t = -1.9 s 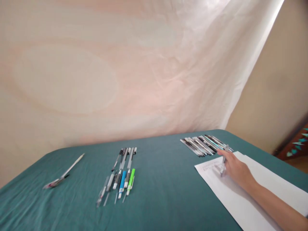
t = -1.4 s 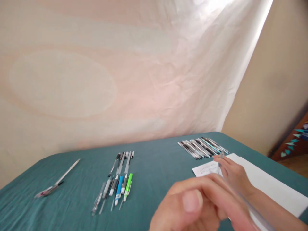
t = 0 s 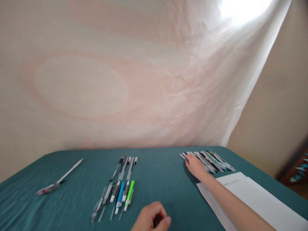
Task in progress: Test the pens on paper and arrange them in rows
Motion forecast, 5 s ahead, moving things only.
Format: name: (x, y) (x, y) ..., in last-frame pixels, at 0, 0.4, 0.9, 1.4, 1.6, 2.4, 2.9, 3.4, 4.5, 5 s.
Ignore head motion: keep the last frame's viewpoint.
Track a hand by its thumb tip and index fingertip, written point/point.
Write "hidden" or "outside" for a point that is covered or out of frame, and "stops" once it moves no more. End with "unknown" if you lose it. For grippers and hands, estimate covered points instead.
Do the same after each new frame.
green pen: (129, 194) (129, 194) (129, 194) (129, 194) (129, 194) (140, 191) (154, 181) (155, 176) (143, 182) (151, 171)
thin ink refill: (122, 213) (122, 213) (122, 213) (122, 213) (122, 213) hidden hidden (138, 197) (132, 201) (159, 182)
gray pen grip with white tip: (126, 192) (126, 192) (126, 192) hidden hidden hidden hidden (156, 187) (159, 186) (162, 184)
left hand: (170, 219)/(164, 226) (172, 224)/(168, 230) (157, 213)/(159, 216) (125, 187)/(129, 187) (126, 188)/(129, 187) (136, 196)/(137, 190) (150, 186)/(152, 184) (156, 179)/(153, 184) (140, 194)/(140, 194) (160, 174)/(159, 177)
right hand: (187, 160)/(186, 160) (188, 161)/(188, 160) (164, 184)/(160, 182) (163, 185)/(158, 185) (163, 185)/(158, 185) (162, 185)/(157, 185) (164, 184)/(159, 182) (164, 182)/(160, 181) (161, 185)/(159, 186) (165, 177)/(163, 177)

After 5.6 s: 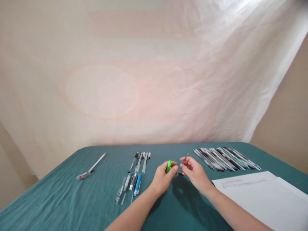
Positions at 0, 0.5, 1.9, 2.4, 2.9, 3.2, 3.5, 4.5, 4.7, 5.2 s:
green pen: (169, 166) (174, 168) (168, 164) (168, 164) (171, 165) (174, 169) stops
thin ink refill: (184, 162) (185, 160) (170, 156) (171, 156) (173, 158) (179, 161) (180, 162) (178, 165) (177, 159) (177, 159)
gray pen grip with white tip: (181, 174) (181, 174) (181, 174) (181, 174) (181, 174) (181, 174) (181, 174) (181, 174) (178, 171) (181, 162)
left hand: (176, 168)/(177, 166) (177, 170)/(181, 168) (171, 166)/(173, 167) (172, 167)/(174, 168) (173, 168)/(175, 169) (176, 171)/(179, 173) (177, 172)/(179, 175) (177, 172)/(178, 176) (176, 170)/(176, 173) (176, 171)/(177, 173)
right hand: (181, 165)/(181, 162) (183, 162)/(180, 161) (179, 176)/(178, 179) (181, 175)/(175, 175) (181, 168)/(179, 170) (191, 153)/(188, 152) (189, 155)/(187, 154) (183, 163)/(181, 163) (181, 170)/(180, 167) (186, 164)/(185, 164)

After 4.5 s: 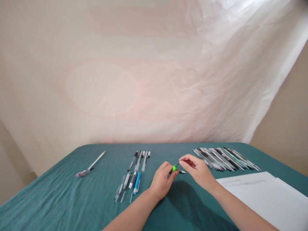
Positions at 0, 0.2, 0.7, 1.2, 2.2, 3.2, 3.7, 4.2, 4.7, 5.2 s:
gray pen grip with white tip: (181, 172) (178, 170) (180, 162) (191, 152) (183, 164) stops
right hand: (182, 162)/(180, 162) (181, 170)/(179, 166) (186, 163)/(184, 163) (195, 152)/(191, 149) (185, 163)/(183, 162) (182, 164)/(182, 167) (185, 161)/(182, 164) stops

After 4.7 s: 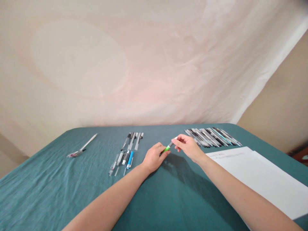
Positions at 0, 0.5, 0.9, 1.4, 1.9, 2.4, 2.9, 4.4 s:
green pen: (167, 148) (168, 148) (168, 149) (169, 149) (167, 149) (166, 148) (175, 145) (216, 134)
gray pen grip with white tip: (173, 142) (172, 142) (172, 143) (173, 143) (172, 143) (171, 142) (182, 136) (204, 137)
left hand: (169, 152)/(169, 154) (169, 152)/(169, 154) (169, 152)/(169, 154) (169, 152)/(169, 155) (168, 152)/(168, 155) (168, 151)/(167, 154) (174, 157)/(175, 146) (179, 164)/(182, 163)
right hand: (175, 141)/(173, 142) (175, 140)/(172, 140) (175, 139)/(172, 141) (175, 140)/(172, 142) (175, 141)/(171, 141) (175, 140)/(170, 140) (179, 136)/(175, 138) (206, 137)/(203, 137)

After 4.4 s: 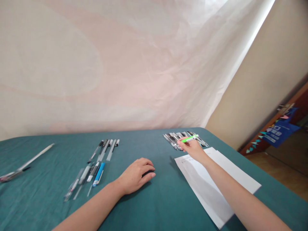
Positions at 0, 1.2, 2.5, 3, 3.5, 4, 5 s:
green pen: (188, 139) (213, 151) (212, 152) (213, 151) (213, 152) (214, 151) (189, 165)
gray pen grip with white tip: (179, 142) (202, 154) (202, 153) (202, 154) (203, 154) (203, 154) (182, 156)
right hand: (180, 143)/(178, 143) (202, 153)/(202, 155) (202, 153)/(202, 155) (203, 152)/(202, 155) (203, 153)/(203, 156) (203, 153)/(203, 156) (183, 159)/(178, 156)

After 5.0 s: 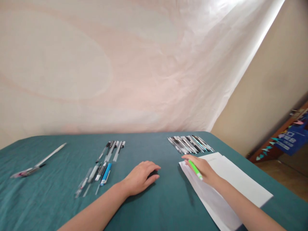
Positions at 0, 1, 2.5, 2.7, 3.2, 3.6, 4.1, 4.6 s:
green pen: (194, 169) (154, 166) (171, 147) (171, 146) (172, 146) stops
gray pen grip with white tip: (187, 160) (154, 154) hidden hidden hidden hidden hidden hidden
left hand: (158, 178)/(162, 170) (159, 186)/(162, 179) (152, 176)/(157, 164) (152, 176)/(157, 164) (152, 176)/(158, 166) (151, 176)/(157, 166) (151, 177)/(157, 168) (136, 159)/(137, 157)
right hand: (188, 162)/(183, 159) (155, 162)/(150, 157) (173, 148)/(172, 147) (173, 147)/(173, 145) (174, 146)/(174, 141) stops

